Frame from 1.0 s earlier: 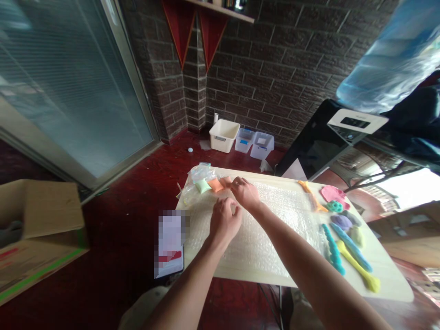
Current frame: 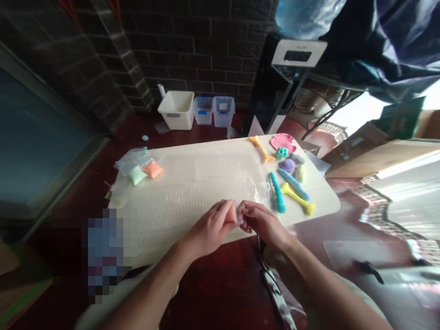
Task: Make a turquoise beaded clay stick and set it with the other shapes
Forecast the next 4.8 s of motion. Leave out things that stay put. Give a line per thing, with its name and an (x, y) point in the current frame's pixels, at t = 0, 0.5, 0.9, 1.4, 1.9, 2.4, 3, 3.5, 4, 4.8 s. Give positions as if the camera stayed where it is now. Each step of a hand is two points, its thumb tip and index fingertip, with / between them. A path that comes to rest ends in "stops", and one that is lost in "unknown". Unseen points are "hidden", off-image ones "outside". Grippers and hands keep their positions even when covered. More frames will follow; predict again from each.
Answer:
small bag of salmon-pink clay: (232, 214) (238, 215) (225, 210) (217, 213) (211, 207) (211, 207) (212, 197) (217, 199) (215, 198) (217, 214)
left hand: (233, 220)/(233, 225) (247, 226)/(235, 221) (235, 220)/(225, 216) (232, 218)/(226, 203) (215, 207)/(218, 202) (217, 207)/(220, 201) (218, 208)/(218, 208) (215, 201)/(213, 210) (214, 207)/(217, 213) (230, 227)/(228, 208)
right hand: (242, 211)/(242, 220) (244, 208)/(246, 216) (229, 206)/(232, 213) (221, 207)/(225, 221) (214, 205)/(222, 218) (214, 204)/(221, 217) (217, 204)/(224, 218) (220, 203)/(222, 214) (221, 206)/(225, 217) (228, 210)/(234, 223)

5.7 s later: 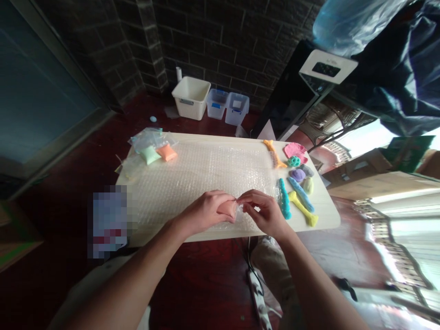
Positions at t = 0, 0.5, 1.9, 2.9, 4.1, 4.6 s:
small bag of salmon-pink clay: (228, 209) (229, 212) (233, 205) (227, 201) stops
left hand: (233, 220)/(237, 204) (238, 228)/(233, 217) (244, 211)/(236, 211) (237, 204)/(232, 208) (233, 206)/(232, 196) (228, 200)/(234, 198)
right hand: (242, 204)/(235, 205) (242, 207)/(240, 213) (247, 214)/(245, 208) (240, 203)/(242, 210) (243, 213)/(237, 206) (237, 209)/(230, 198)

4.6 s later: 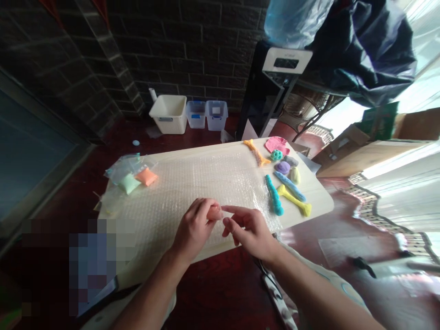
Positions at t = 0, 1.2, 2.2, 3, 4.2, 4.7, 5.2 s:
small bag of salmon-pink clay: (214, 213) (214, 216) (207, 228) (208, 229) (208, 229) (211, 219) (211, 223)
left hand: (214, 211)/(219, 209) (208, 216)/(219, 203) (213, 230)/(208, 235) (217, 227)/(208, 235) unknown
right hand: (221, 221)/(216, 209) (220, 228)/(213, 215) (208, 253)/(204, 231) (211, 260)/(205, 231) (206, 255)/(204, 233) (209, 241)/(209, 218) (212, 247)/(209, 220)

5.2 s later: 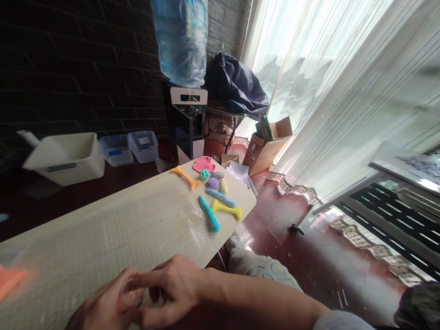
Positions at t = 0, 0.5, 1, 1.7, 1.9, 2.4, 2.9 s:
small bag of salmon-pink clay: (130, 293) (123, 306) (128, 301) (130, 295) (126, 310) (136, 282) (134, 281)
right hand: (133, 329)/(127, 291) outside/(124, 300) (136, 329)/(122, 315) (136, 312)/(124, 300) (127, 319)/(122, 318) (144, 263)/(150, 267) (140, 286)/(139, 271)

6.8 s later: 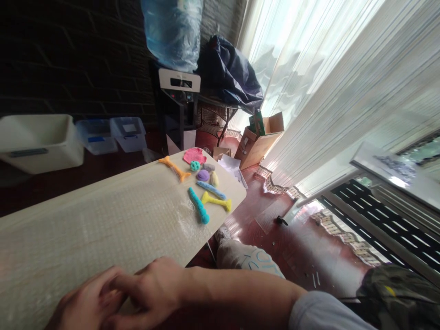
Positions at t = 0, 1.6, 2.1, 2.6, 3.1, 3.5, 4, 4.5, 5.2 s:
small bag of salmon-pink clay: (111, 293) hidden hidden (106, 301) (108, 305) (129, 269) (127, 267) (126, 269) (115, 287)
right hand: outside/(110, 291) (112, 313)/(116, 289) unknown

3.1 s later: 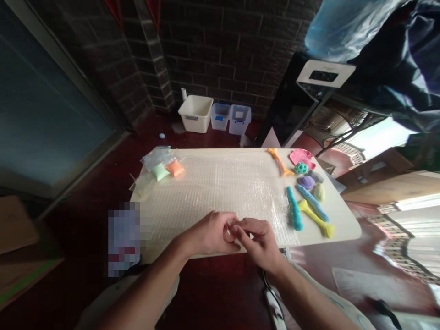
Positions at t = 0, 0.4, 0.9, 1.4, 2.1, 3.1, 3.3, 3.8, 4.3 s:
small bag of salmon-pink clay: (230, 231) (240, 218) (239, 216) (240, 218) (232, 223) (232, 223) (233, 218) (231, 228) (232, 223)
left hand: (236, 244)/(235, 233) (240, 226)/(236, 224) (238, 220)/(235, 218) (237, 221)/(236, 220) (232, 228)/(228, 229) (231, 218)/(227, 227) (231, 221)/(233, 221) (237, 237)/(227, 235) (240, 231)/(235, 225)
right hand: (234, 227)/(228, 233) (243, 209)/(239, 216) (239, 214)/(242, 223) (245, 214)/(247, 222) (237, 237)/(231, 219) (230, 238)/(234, 220) (233, 236)/(230, 216) unknown

